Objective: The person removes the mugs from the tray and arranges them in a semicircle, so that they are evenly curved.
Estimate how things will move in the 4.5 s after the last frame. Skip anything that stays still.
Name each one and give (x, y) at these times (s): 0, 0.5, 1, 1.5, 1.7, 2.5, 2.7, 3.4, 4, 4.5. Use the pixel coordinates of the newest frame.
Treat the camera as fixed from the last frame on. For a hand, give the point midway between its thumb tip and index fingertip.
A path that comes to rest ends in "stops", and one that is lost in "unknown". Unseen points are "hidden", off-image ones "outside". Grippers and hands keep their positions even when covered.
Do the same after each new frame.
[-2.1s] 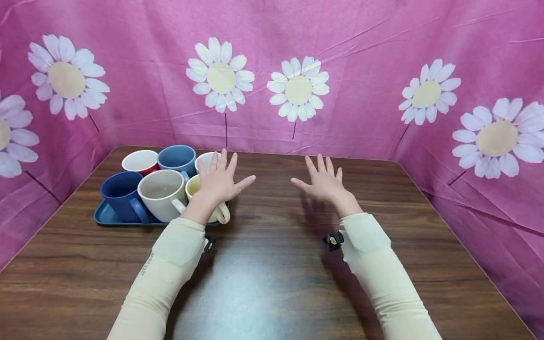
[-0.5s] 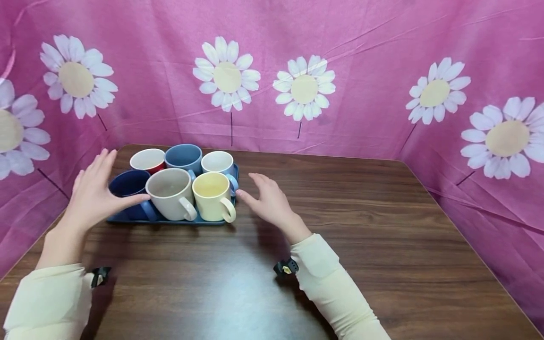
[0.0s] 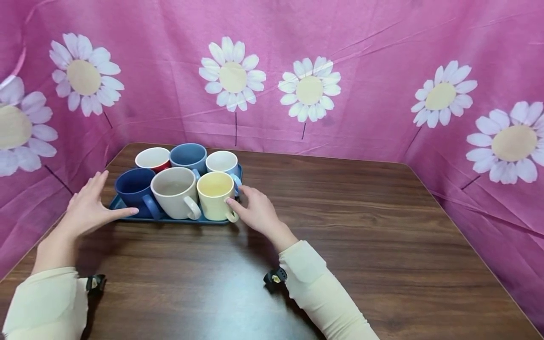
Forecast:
yellow mug: (216, 195) (216, 195) (214, 195) (215, 195) (214, 196) (236, 197) (252, 198) (321, 187) (351, 173) (353, 163)
left hand: (118, 189) (113, 197) (114, 202) (125, 206) stops
right hand: (236, 194) (230, 204) (229, 207) (226, 206) (227, 206) (254, 210) (270, 212) (340, 200) (366, 180) (365, 167)

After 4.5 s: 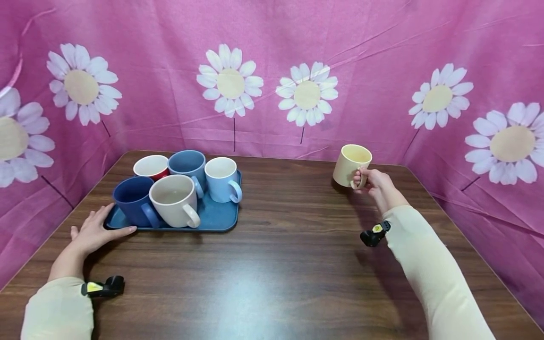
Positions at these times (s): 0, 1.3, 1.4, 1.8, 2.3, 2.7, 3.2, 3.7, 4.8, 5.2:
right hand: (364, 170) (360, 168) (359, 168) (360, 168) (362, 171) (369, 177) (370, 186) (352, 192) (289, 196) (266, 197)

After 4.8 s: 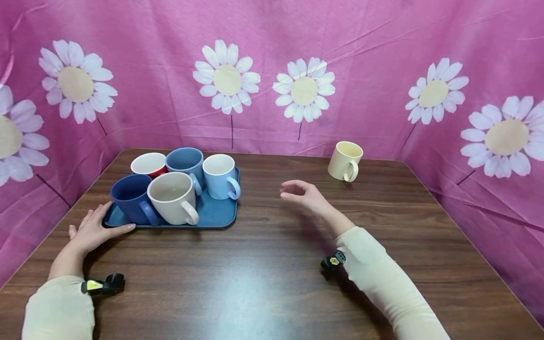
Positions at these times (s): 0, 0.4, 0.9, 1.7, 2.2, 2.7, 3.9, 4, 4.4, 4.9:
large beige mug: (172, 198) (172, 198) (172, 198) (172, 198) (172, 198) (172, 198) (183, 197) (190, 197) (218, 199) (263, 203)
right hand: (287, 192) (265, 193) (231, 200) (193, 210) (185, 207) (182, 208) (198, 210) (204, 211) (235, 214) (282, 220)

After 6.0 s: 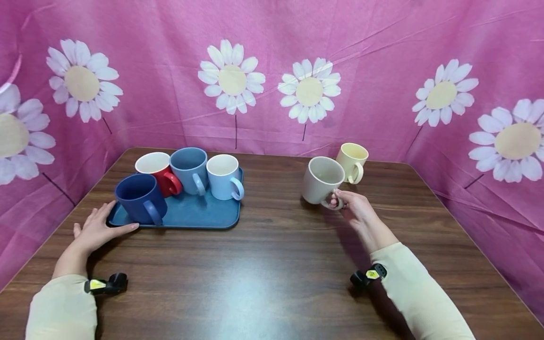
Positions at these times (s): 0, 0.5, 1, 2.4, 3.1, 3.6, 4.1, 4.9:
large beige mug: (323, 180) (326, 172) (327, 167) (327, 162) stops
right hand: (341, 194) (342, 179) (340, 170) (342, 164) (342, 165) (343, 169) (345, 182) (292, 183)

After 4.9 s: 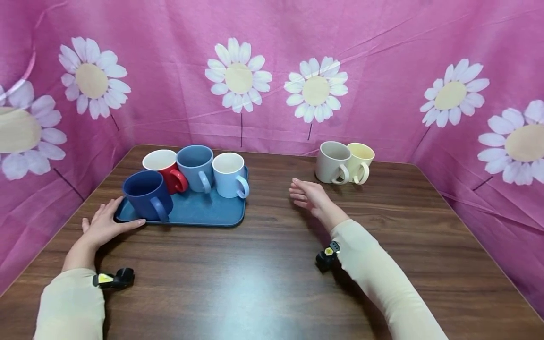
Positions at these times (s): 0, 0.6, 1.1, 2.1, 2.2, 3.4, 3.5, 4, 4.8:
light blue mug with white interior: (229, 175) (229, 175) (228, 175) (229, 175) (228, 175) (262, 182) (265, 184) (294, 195) (336, 204)
right hand: (298, 182) (257, 179) (239, 181) (239, 182) (239, 183) (280, 193) (284, 194) (315, 208) (362, 220)

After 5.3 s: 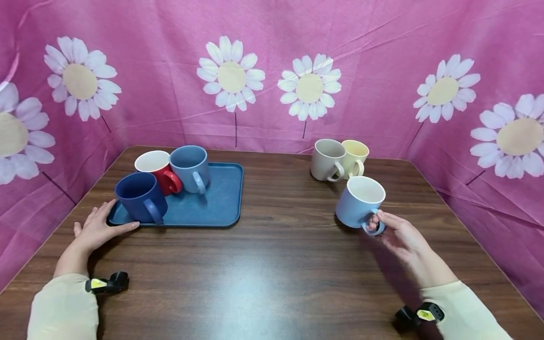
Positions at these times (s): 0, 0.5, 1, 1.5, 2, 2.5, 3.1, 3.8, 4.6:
light blue mug with white interior: (360, 202) (383, 192) (394, 184) (392, 175) (384, 173) (380, 172) stops
right hand: (385, 216) (407, 205) (414, 193) (409, 182) (400, 178) (394, 178) stops

